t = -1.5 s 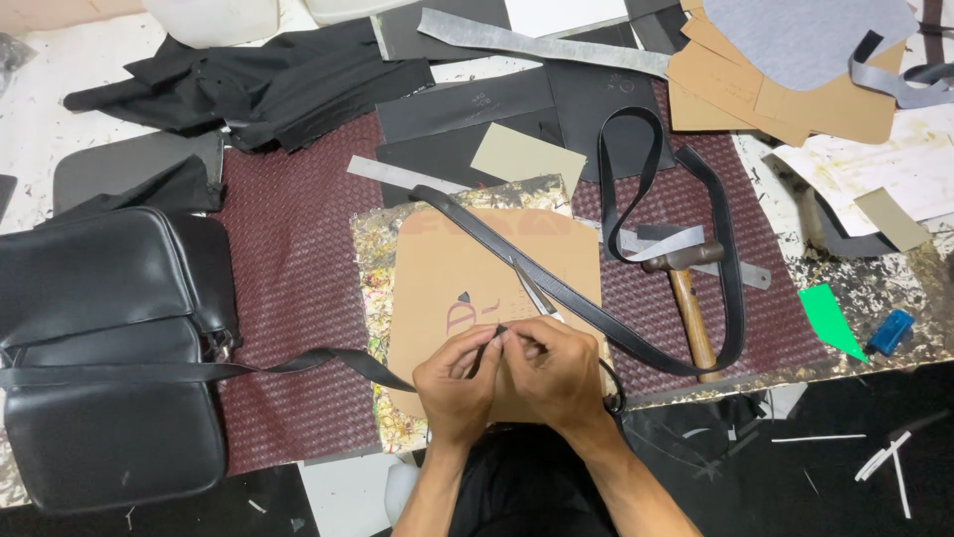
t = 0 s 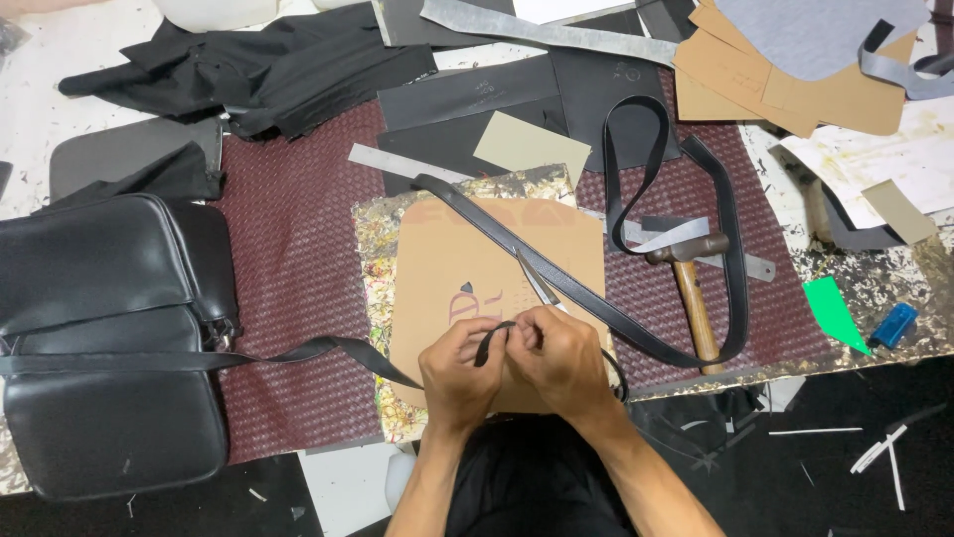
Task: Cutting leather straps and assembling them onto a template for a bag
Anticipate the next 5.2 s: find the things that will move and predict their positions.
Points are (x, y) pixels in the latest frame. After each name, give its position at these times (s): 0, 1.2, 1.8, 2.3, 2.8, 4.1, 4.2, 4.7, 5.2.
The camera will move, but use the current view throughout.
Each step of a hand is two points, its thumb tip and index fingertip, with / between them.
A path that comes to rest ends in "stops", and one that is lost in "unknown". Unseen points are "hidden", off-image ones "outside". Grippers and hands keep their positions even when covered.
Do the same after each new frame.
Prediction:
thin black leather strap: (310, 349) (315, 339) (318, 337) stops
left hand: (502, 328)/(502, 325) (490, 331)/(486, 324) (496, 341)/(491, 325) (491, 340)/(494, 328) (491, 336)/(495, 326) (481, 341)/(484, 326) stops
right hand: (516, 331)/(521, 336) (513, 331)/(501, 333) (511, 330)/(503, 327) (504, 330)/(506, 328) (515, 338)/(518, 334) (525, 337)/(510, 327) (524, 337)/(512, 330) (533, 343)/(531, 338) (529, 337)/(529, 339)

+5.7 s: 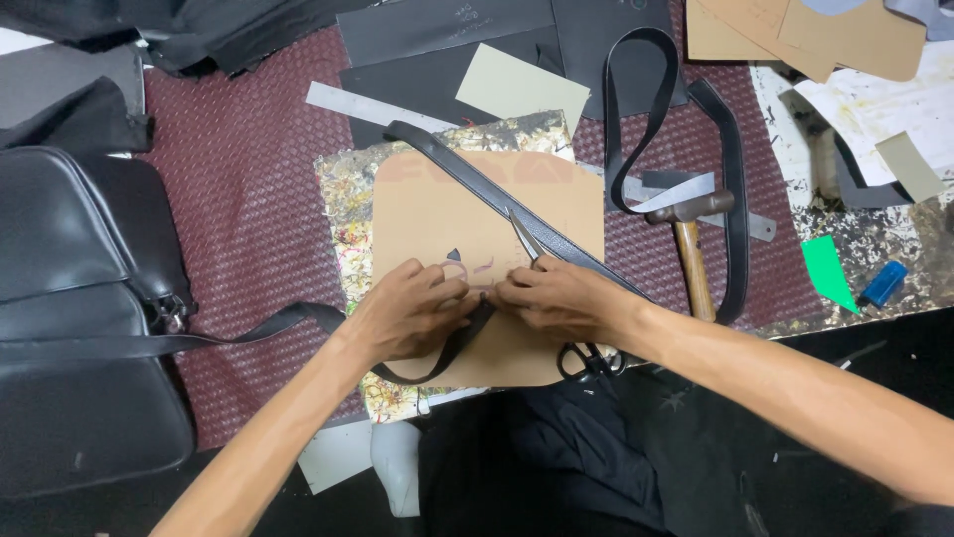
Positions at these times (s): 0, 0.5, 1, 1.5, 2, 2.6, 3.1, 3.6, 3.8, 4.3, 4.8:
thin black leather strap: (295, 313) (294, 314) (295, 314) (299, 324) (302, 328) (297, 334) (282, 358) stops
left hand: (470, 318)/(469, 302) (462, 323)/(478, 311) (468, 326)/(472, 311) (477, 339)/(477, 321) (481, 335)/(479, 315) (502, 370)/(495, 363) (504, 364)/(475, 347) (508, 374)/(486, 367) (507, 372)/(484, 370) (508, 369)/(481, 367) (513, 373)/(485, 374)
right hand: (531, 308)/(513, 302) (529, 312)/(504, 300) (523, 321)/(514, 312) (510, 326)/(508, 315) (519, 330)/(496, 312) (511, 343)/(507, 343) (535, 365)/(550, 334) (527, 367)/(545, 331) (528, 369)/(546, 337) (528, 366)/(547, 345) (527, 371)/(561, 330)

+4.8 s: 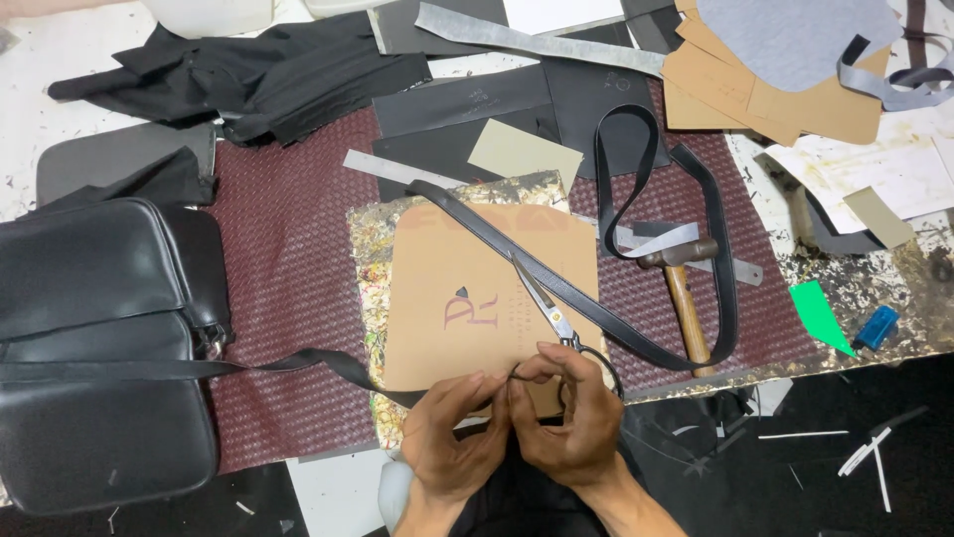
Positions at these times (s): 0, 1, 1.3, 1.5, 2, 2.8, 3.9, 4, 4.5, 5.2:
thin black leather strap: (304, 358) (289, 348) (286, 345) (288, 353) (293, 352) (304, 359) (292, 372) (309, 372) (282, 353) (233, 379)
left hand: (504, 384)/(478, 380) (500, 294)/(496, 284) (493, 288)/(485, 277) (497, 290)/(485, 270) (490, 282)/(468, 248) (489, 282)/(451, 246) (477, 299)/(450, 262) (464, 327)/(471, 340) (470, 297)/(429, 282) (444, 311)/(432, 270)
right hand: (517, 383)/(546, 346) (515, 286)/(537, 235) (516, 285)/(528, 224) (515, 284)/(533, 224) (509, 280)/(541, 213) (509, 270)/(533, 218) (512, 297)/(506, 307) (526, 288)/(517, 291) (501, 317)/(501, 317) (575, 397)/(594, 363)

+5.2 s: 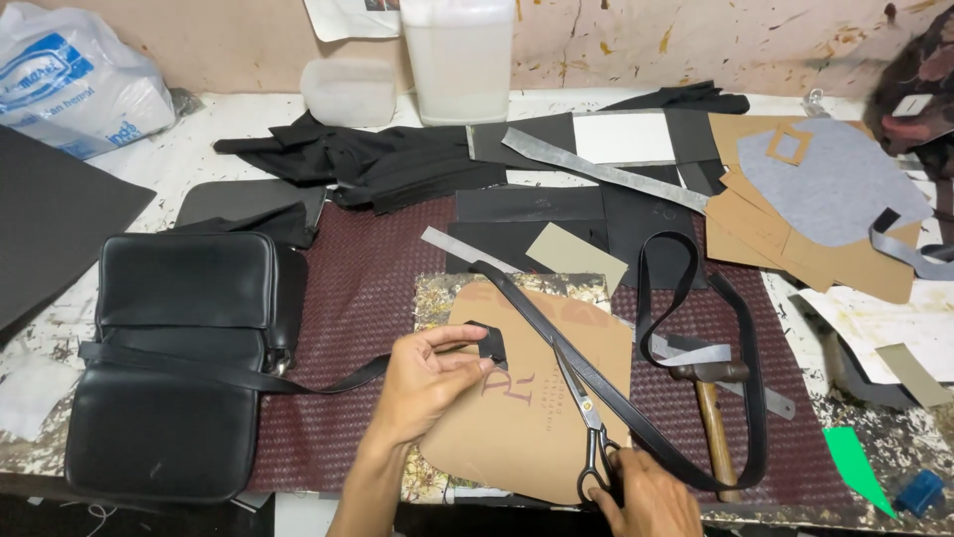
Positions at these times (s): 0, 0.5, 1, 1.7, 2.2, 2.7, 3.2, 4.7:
black-handled metal scissors: (587, 406) (579, 425) (603, 414) (598, 414) (596, 416) (595, 415) (598, 418) (582, 414)
left hand: (495, 370)/(489, 335) (488, 346)/(482, 322) (503, 351)/(502, 333) (510, 357)/(510, 338) (510, 356)/(510, 337) (511, 355)/(511, 335) (512, 355)/(512, 336) (511, 383)/(504, 340)
right hand: (593, 492)/(615, 461) (610, 497)/(589, 483) (616, 484)/(657, 456) (613, 490)/(657, 460) (610, 495)/(649, 465) (612, 495)/(654, 470) (614, 494)/(655, 471) (597, 491)/(617, 478)

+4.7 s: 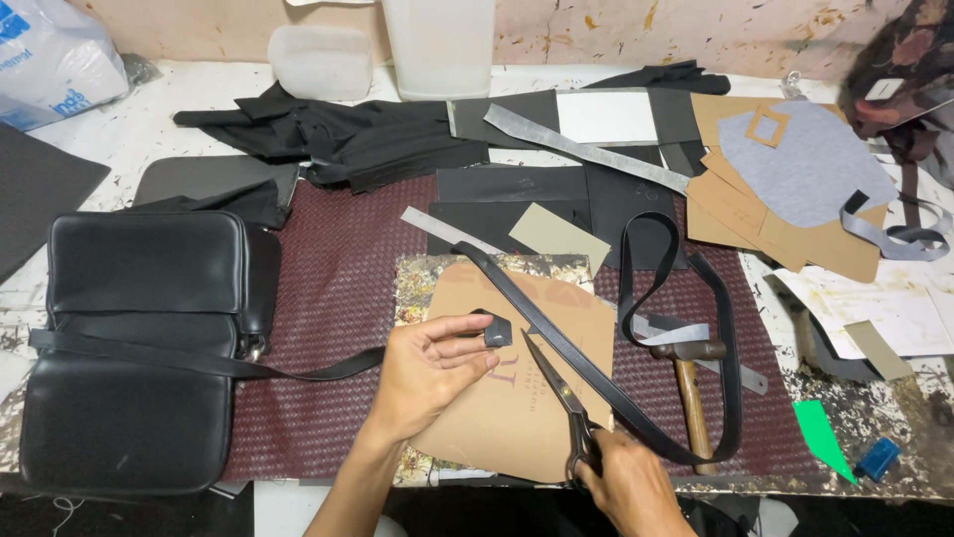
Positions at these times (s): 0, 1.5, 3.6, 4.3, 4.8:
thin black leather strap: (298, 376) (320, 384) (575, 393) (564, 387) (524, 400)
black-handled metal scissors: (566, 394) hidden outside stops
left hand: (499, 365)/(491, 321) (516, 350)/(519, 357) (276, 385)/(278, 369) (259, 329)/(249, 316) (429, 332)/(405, 306)
right hand: (581, 468)/(600, 455) (536, 358)/(554, 338) (902, 413)/(921, 401) unknown

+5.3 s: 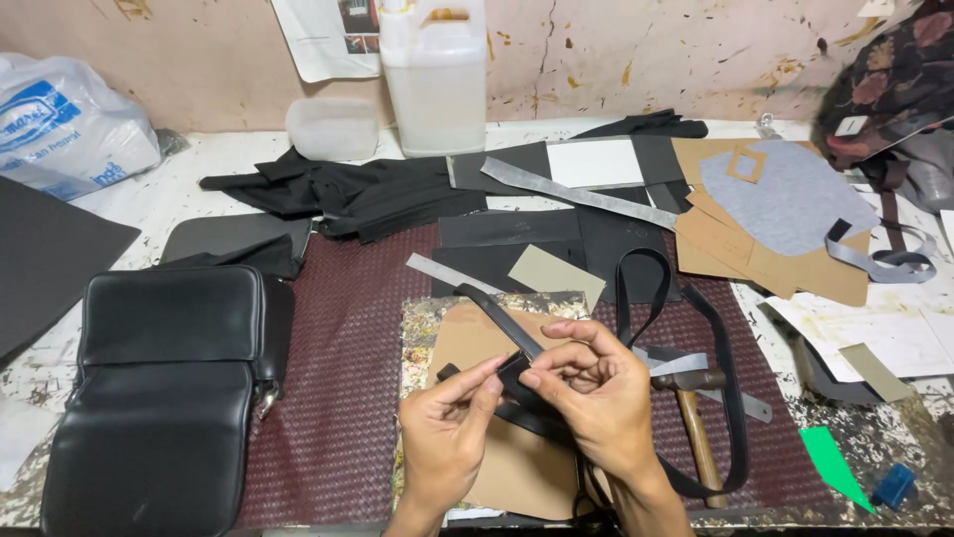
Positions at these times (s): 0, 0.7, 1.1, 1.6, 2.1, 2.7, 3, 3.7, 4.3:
thin black leather strap: (540, 422) (529, 421) (543, 425) (540, 411) (520, 437) stops
left hand: (497, 383)/(502, 357) (514, 382)/(512, 359) (530, 370)/(521, 345) (544, 335)/(536, 310) (527, 336)/(524, 313) (537, 348)/(530, 332) (543, 355)/(510, 311) (547, 362)/(510, 327) (532, 363)/(512, 332)
right hand: (523, 376)/(545, 337) (522, 385)/(528, 369) (554, 372)/(565, 356) (567, 334)/(586, 323) (552, 335)/(563, 312) (563, 345)/(564, 341) (567, 353)/(566, 350) (565, 360)/(564, 360) (555, 365)/(553, 364)

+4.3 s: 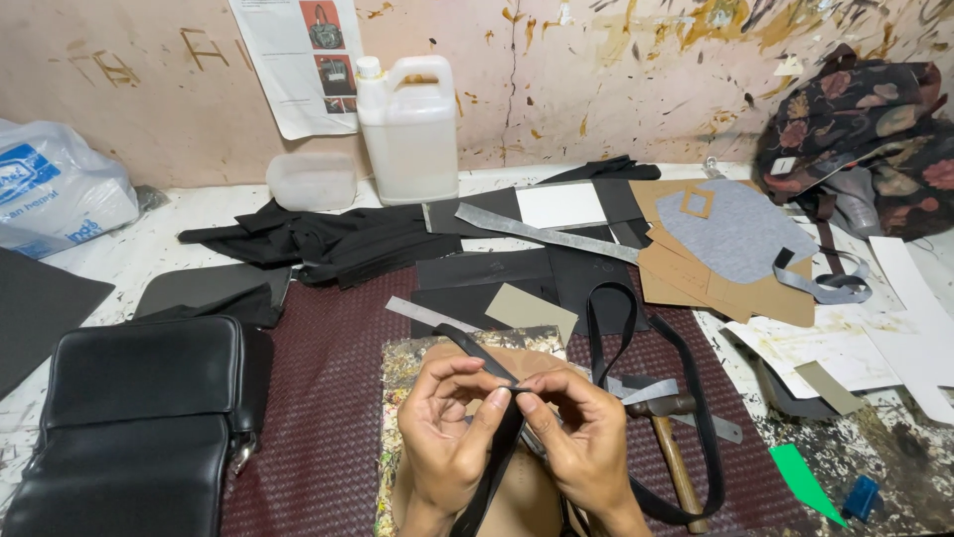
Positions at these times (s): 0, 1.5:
thin black leather strap: (496, 467) (500, 494)
left hand: (503, 394)/(484, 366) (514, 439)/(489, 413)
right hand: (525, 395)/(524, 395) (530, 437)/(530, 433)

